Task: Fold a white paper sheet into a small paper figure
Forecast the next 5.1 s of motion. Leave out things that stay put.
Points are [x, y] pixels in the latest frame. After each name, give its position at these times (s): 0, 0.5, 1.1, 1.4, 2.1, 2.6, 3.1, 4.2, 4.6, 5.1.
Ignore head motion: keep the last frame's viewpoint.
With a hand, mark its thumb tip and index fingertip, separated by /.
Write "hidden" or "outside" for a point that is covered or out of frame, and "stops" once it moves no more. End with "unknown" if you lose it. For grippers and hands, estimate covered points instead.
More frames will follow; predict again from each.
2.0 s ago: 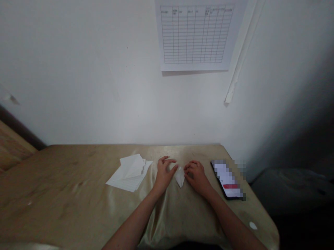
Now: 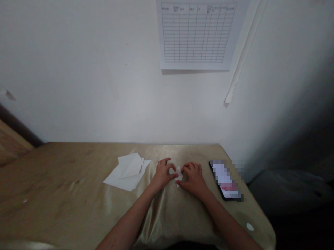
small folded white paper: [178, 176] [179, 176] [177, 173] [178, 173] [179, 171] stops
left hand: [176, 176]/[175, 171] [176, 179]/[175, 171] [174, 174]/[174, 170] [174, 172]/[174, 170] [176, 172]/[177, 170] [180, 176]/[183, 168] stops
right hand: [177, 182]/[181, 174] [177, 186]/[180, 174] [179, 183]/[182, 174] [181, 180]/[179, 173] [182, 176]/[182, 172] stops

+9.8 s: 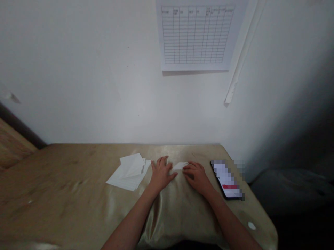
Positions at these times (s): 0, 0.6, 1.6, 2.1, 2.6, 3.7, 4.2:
left hand: [175, 175]/[172, 170] [176, 173]/[178, 167] [179, 176]/[179, 173] [179, 175]/[180, 174] [179, 173]/[179, 173] stops

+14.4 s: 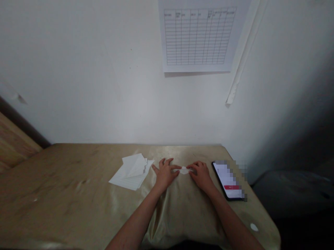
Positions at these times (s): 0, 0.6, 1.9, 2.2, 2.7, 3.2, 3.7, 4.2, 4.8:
left hand: [178, 172]/[181, 168] [179, 173]/[180, 168] [181, 174]/[184, 171] [182, 176]/[183, 174] [182, 174]/[184, 172] [184, 177]/[184, 173] [184, 176]/[183, 174] [183, 175]/[183, 173] [182, 173]/[182, 172]

